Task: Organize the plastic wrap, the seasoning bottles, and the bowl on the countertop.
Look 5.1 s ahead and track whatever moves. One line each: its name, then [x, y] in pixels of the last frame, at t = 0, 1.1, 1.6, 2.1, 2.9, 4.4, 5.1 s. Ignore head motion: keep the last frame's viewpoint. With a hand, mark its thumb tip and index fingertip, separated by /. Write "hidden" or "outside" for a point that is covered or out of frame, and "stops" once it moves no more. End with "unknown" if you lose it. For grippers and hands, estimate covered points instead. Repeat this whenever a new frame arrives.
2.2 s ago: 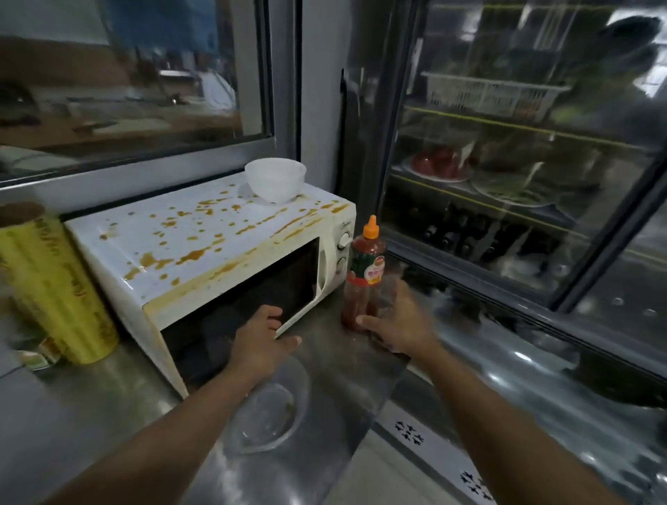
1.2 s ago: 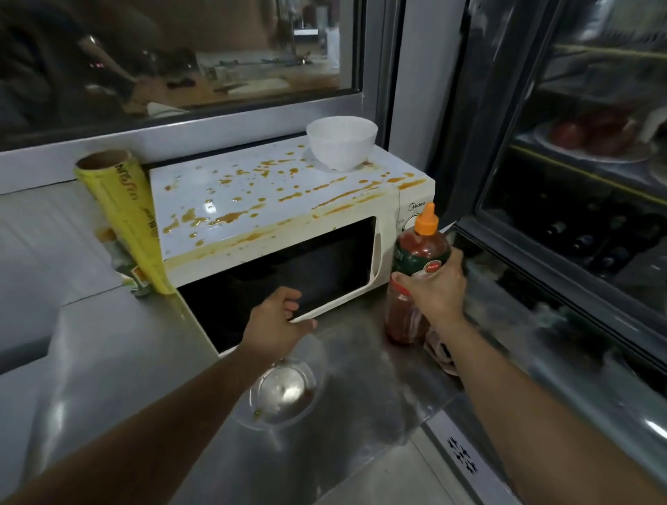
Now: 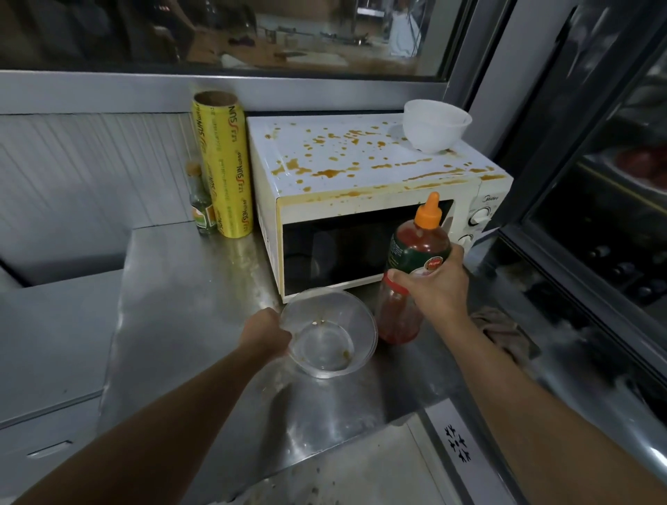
red sauce bottle with orange cap: [414, 271] [151, 222] [88, 200] [133, 170] [154, 178] stops
clear plastic bowl: [328, 333] [71, 292] outside [24, 236] [81, 239] [142, 258] [142, 258]
left hand: [282, 338]/[280, 326] outside outside outside [20, 238]/[20, 232] [96, 227]/[107, 207] [197, 325]/[209, 287]
right hand: [389, 270]/[434, 243] [109, 223]/[169, 188] [40, 194]/[106, 167] [94, 161]/[145, 146] [120, 171]/[167, 148] [137, 227]/[190, 207] [237, 364]/[321, 333]

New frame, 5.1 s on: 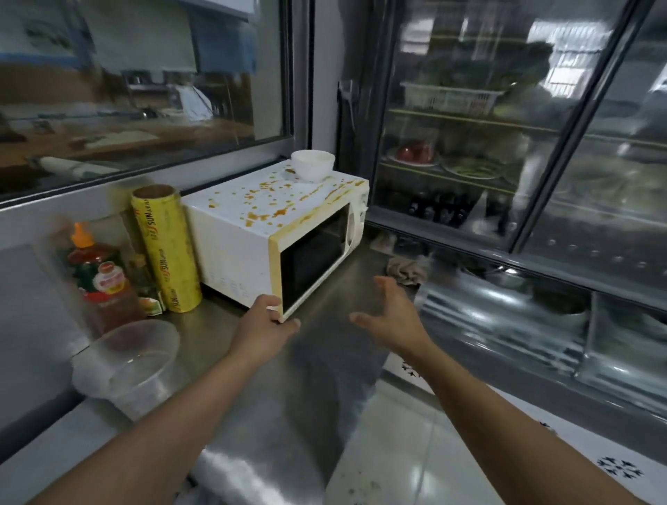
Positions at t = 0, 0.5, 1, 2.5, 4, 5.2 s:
white bowl: [313, 165] [313, 165] [313, 165] [311, 166] [287, 359] [142, 340]
left hand: [299, 321]/[281, 303] [416, 299]/[389, 284] [396, 226]/[372, 218] [314, 179]/[296, 175] [334, 461]/[294, 482] [107, 354]/[100, 356]
right hand: [349, 311]/[374, 275] [469, 297]/[472, 264] [433, 228]/[436, 198] [326, 163]/[313, 159] [321, 331]/[281, 322] [172, 326]/[156, 313]

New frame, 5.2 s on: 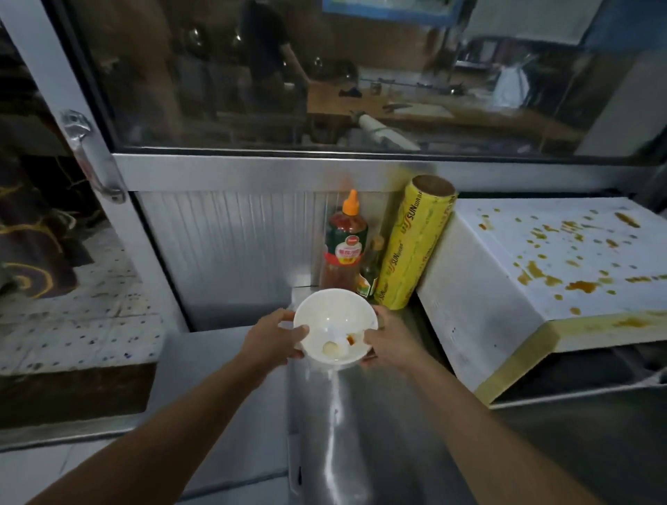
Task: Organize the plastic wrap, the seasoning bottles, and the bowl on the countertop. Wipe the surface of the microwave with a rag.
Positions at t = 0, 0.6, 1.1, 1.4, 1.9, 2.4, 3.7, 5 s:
white bowl: [336, 327] [320, 330] stops
left hand: [306, 323]/[302, 319] [294, 323]/[289, 312] [299, 330]/[290, 307] [324, 333]/[317, 302] [478, 433]/[459, 383] outside outside outside
right hand: [365, 335]/[360, 309] [338, 333]/[351, 316] [334, 336]/[354, 312] [362, 355]/[387, 324] [531, 471]/[555, 412] outside outside outside

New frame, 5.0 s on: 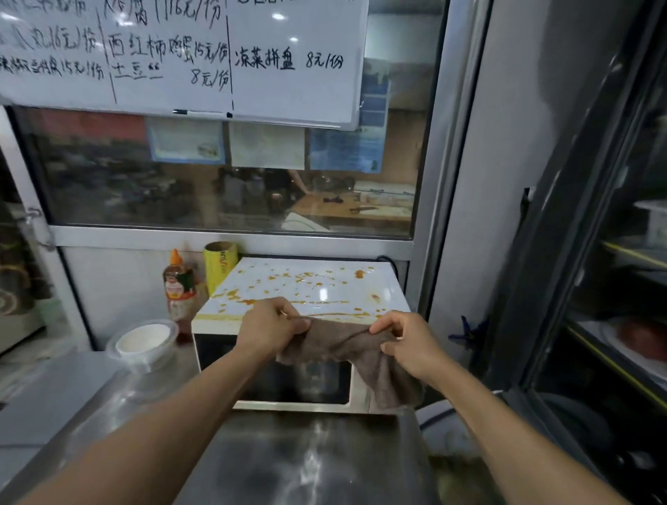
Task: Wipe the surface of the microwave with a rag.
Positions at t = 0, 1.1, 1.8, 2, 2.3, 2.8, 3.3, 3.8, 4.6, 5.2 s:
brown rag: [349, 352] [295, 332] [267, 311] [294, 309] [368, 301] [379, 307] [336, 315] [352, 297] [332, 281] [297, 283]
left hand: [311, 320]/[301, 325] [228, 267]/[230, 269] [270, 293]/[264, 278] [280, 272]/[289, 266] [329, 275]/[334, 268] [319, 308]/[316, 281] [303, 333]/[306, 288] [309, 298]/[301, 279] [312, 290]/[306, 272] [282, 285]/[269, 266]
right hand: [383, 344]/[369, 333] [328, 326]/[350, 322] [297, 286]/[279, 267] [300, 289]/[312, 270] [374, 281]/[382, 270] [373, 311]/[372, 287] [334, 317]/[330, 298] [346, 288]/[344, 274] [331, 274]/[324, 263] [296, 276]/[288, 266]

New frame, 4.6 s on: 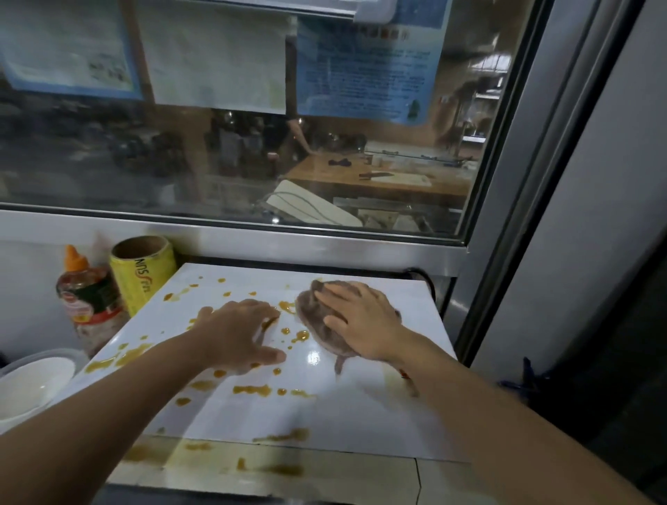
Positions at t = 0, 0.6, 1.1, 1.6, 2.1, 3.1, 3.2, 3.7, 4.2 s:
brown rag: [328, 317] [267, 318] [241, 303] [216, 288] [187, 298] [211, 350] [141, 410] [205, 437] [345, 458]
left hand: [288, 351]/[281, 306] [230, 342]/[214, 295] [203, 346]/[199, 306] [155, 349]/[159, 306] [126, 357]/[131, 312] [78, 451]/[81, 351] [89, 446]/[93, 340] [105, 453]/[105, 362] [132, 472]/[134, 383]
right hand: [325, 312]/[315, 288] [264, 313]/[251, 290] [240, 297]/[227, 278] [215, 279]/[205, 261] [187, 288]/[165, 276] [200, 343]/[211, 313] [121, 424]/[152, 361] [179, 448]/[219, 371] [342, 490]/[348, 428]

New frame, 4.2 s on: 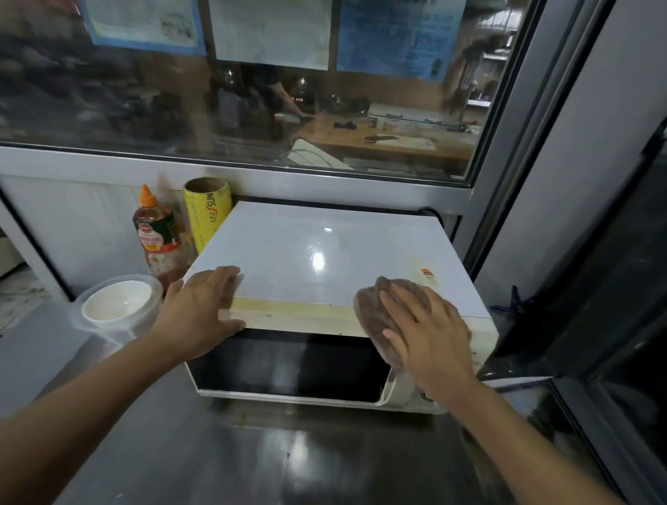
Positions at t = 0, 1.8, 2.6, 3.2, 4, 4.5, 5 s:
brown rag: [386, 315] [296, 322] [467, 340] [467, 307] [333, 272] [335, 295] [348, 300]
left hand: [245, 322]/[237, 269] [211, 318]/[217, 275] [313, 330]/[321, 302] [415, 267]/[420, 283] [317, 242]/[335, 241] [310, 233]/[317, 245] [327, 283]/[334, 277]
right hand: [386, 329]/[386, 301] [303, 330]/[280, 321] [477, 357]/[449, 342] [453, 312]/[462, 255] [389, 240]/[391, 244] [394, 227]/[389, 199] [375, 287]/[383, 279]

